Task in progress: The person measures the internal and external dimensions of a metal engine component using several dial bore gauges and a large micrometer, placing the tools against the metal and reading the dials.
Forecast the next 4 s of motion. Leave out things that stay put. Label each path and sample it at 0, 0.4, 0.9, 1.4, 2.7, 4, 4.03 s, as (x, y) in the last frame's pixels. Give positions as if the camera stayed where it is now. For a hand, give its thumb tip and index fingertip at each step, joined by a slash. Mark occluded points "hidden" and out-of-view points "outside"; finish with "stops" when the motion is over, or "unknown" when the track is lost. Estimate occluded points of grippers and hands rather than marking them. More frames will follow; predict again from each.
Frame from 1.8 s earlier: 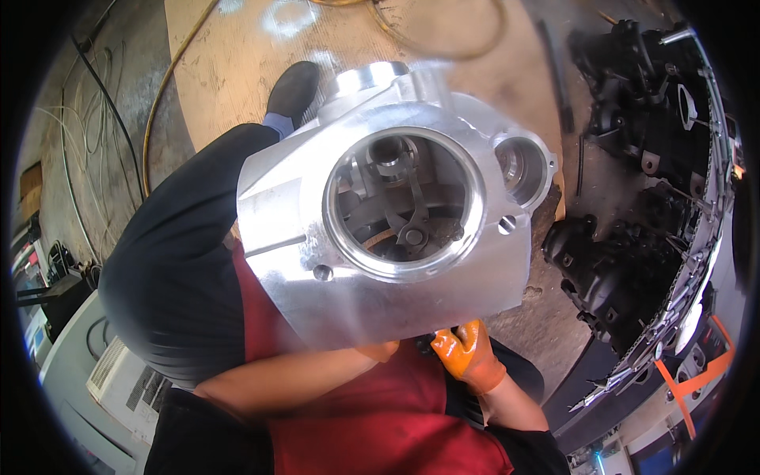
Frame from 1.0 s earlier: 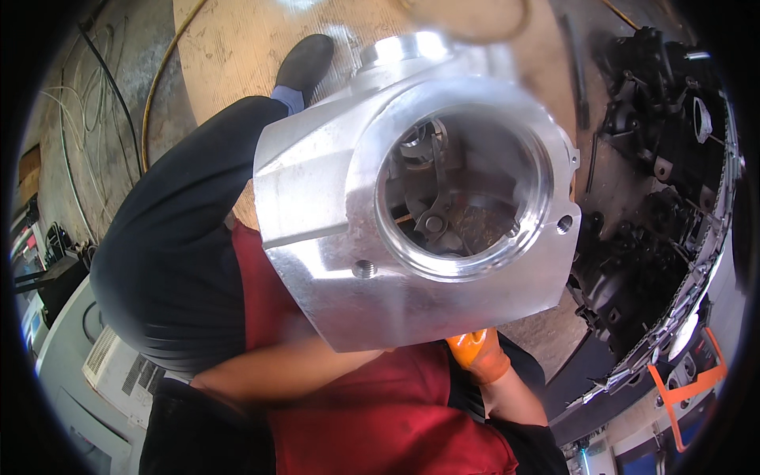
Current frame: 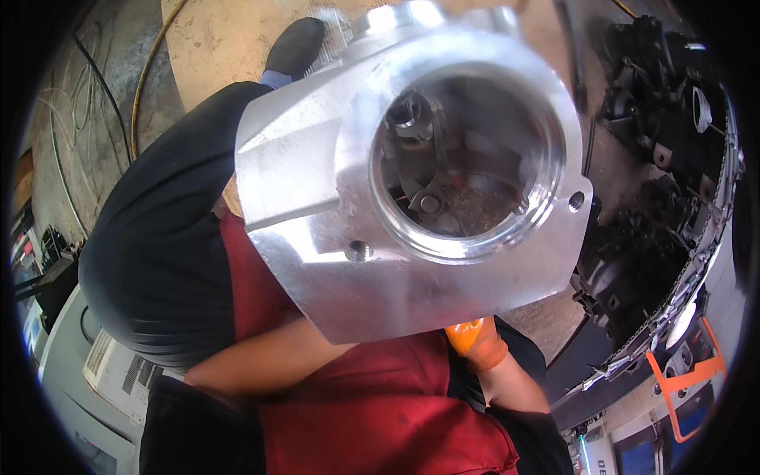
short dial gauge with black handle: hidden (423, 320) (420, 317) (425, 257) (642, 343) (640, 362) (640, 362)
left hand: (374, 259)/(397, 251) (365, 243)/(377, 231) (377, 249)/(384, 238) (352, 232)/(371, 224) (348, 324)/(379, 290) (476, 185)/(522, 92) (476, 187)/(522, 90)
right hand: (431, 302)/(433, 287) (432, 298)/(436, 289) (429, 307)/(435, 295) (437, 306)/(439, 294) (637, 347)/(631, 345) (485, 364)/(506, 341) (482, 368)/(504, 344)

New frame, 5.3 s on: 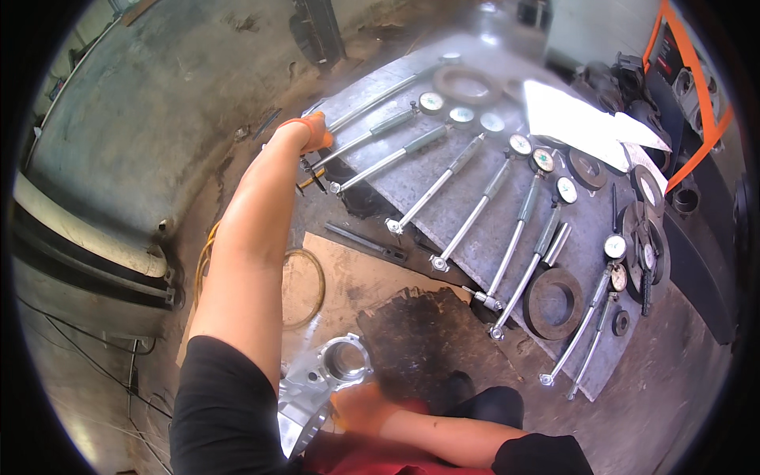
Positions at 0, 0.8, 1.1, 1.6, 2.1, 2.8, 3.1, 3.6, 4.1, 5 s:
long dial bore gauge: (378, 101) (217, 133) outside (402, 440) outside outside outside outside outside outside
left hand: (308, 145)/(312, 140) (160, 306)/(153, 290) outside/(246, 474) outside outside outside outside outside outside unknown
right hand: (338, 412)/(343, 403) (318, 399)/(318, 369) (495, 464)/(450, 436) (473, 443)/(468, 448) (444, 422)/(441, 429) (435, 420)/(430, 428) (405, 458)/(396, 469) outside outside outside

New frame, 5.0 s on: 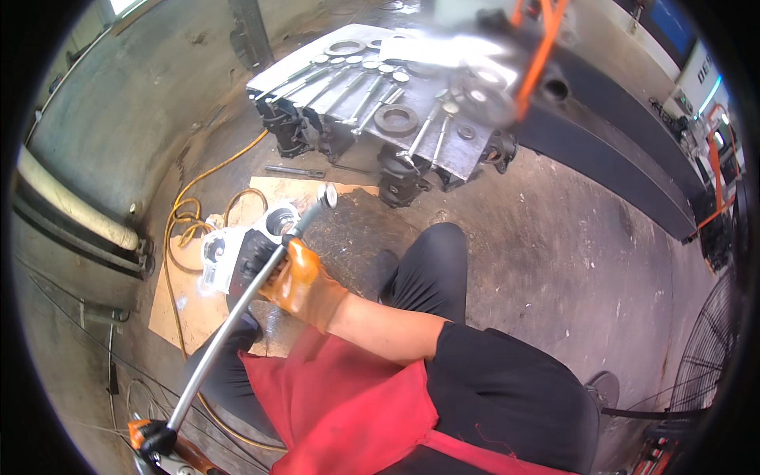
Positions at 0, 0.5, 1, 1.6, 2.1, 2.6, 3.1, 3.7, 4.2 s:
short dial gauge with black handle: (477, 97) (477, 97) (477, 97) hidden hidden (478, 86) (453, 75) stops
long dial bore gauge: (247, 299) (417, 152) (627, 121) (587, 76) (556, 58) (560, 63) (522, 46) (513, 44) (515, 46)
left hand: (173, 436)/(154, 424) (296, 353)/(235, 314) (386, 165)/(385, 126) (485, 111)/(485, 101) (478, 103)/(472, 86) (468, 102)/(468, 87) (446, 88)/(448, 79) (458, 88)/(464, 79) (469, 98)/(481, 92)
right hand: (291, 232)/(272, 241) (541, 56)/(502, 45) (700, 103)/(678, 67) (630, 49)/(621, 38) (601, 33)/(585, 24) (606, 41)/(594, 33) outside outside (528, 2)/(525, 3)

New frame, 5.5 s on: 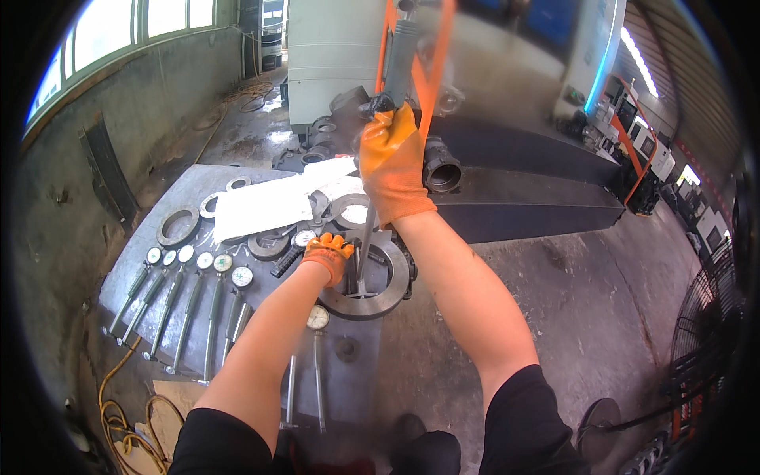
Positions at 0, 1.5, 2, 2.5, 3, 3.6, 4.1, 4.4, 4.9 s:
long dial bore gauge: (380, 172) (449, 144) outside hidden outside (285, 468) outside outside hidden
left hand: (333, 274)/(347, 252) (285, 341)/(266, 303) outside outside/(156, 460) outside/(157, 455) (186, 472)/(171, 459) outside outside outside
right hand: (369, 118)/(376, 113) (523, 46)/(518, 36) unknown

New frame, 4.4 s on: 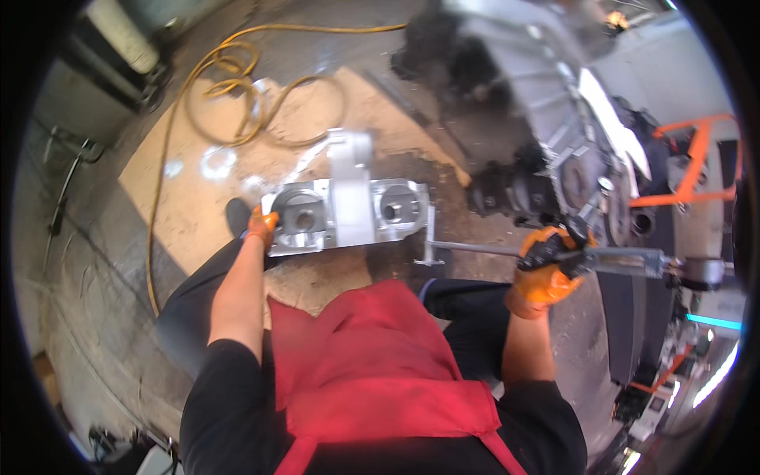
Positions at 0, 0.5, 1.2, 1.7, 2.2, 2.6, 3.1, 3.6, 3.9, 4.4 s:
machined aluminum engine housing: (349, 208) (345, 233) (310, 225) stops
long dial bore gauge: (564, 256) (623, 442) (413, 357) (315, 222) (305, 212) (292, 229) (296, 238) (303, 247) (305, 241) (295, 256)
left hand: (276, 215)/(273, 207) (282, 208)/(267, 200) (291, 214)/(284, 195) (290, 216)/(290, 192) (292, 206)/(295, 190) (294, 219)/(298, 194) (296, 217)/(301, 193) (293, 221)/(299, 195) (294, 224)/(298, 198) (292, 213)/(296, 186)
right hand: (589, 263)/(572, 219) (653, 465)/(692, 405) (476, 365)/(436, 324) (287, 202)/(298, 189) (280, 187)/(282, 167) (265, 205)/(262, 190) (272, 214)/(270, 207) (277, 215)/(274, 218) (281, 207)/(282, 221) (280, 212)/(275, 222)

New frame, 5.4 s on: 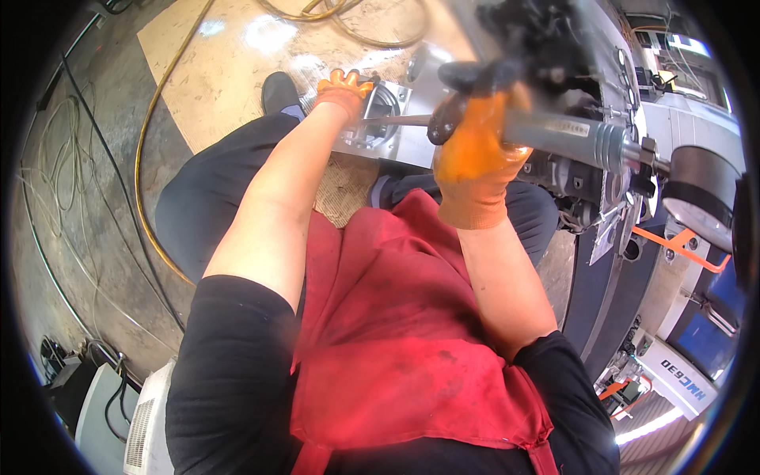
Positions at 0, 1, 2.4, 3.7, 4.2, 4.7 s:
long dial bore gauge: (493, 126) (489, 131) (485, 106) (479, 74) (479, 82) (480, 82)
left hand: (357, 115)/(364, 90) (352, 116)/(362, 88) (347, 110)/(361, 91) stops
right hand: (478, 78)/(467, 77) (482, 79)/(459, 94) (460, 61)/(445, 64) (445, 38)/(430, 53) (438, 48)/(433, 57) (442, 45)/(434, 61)

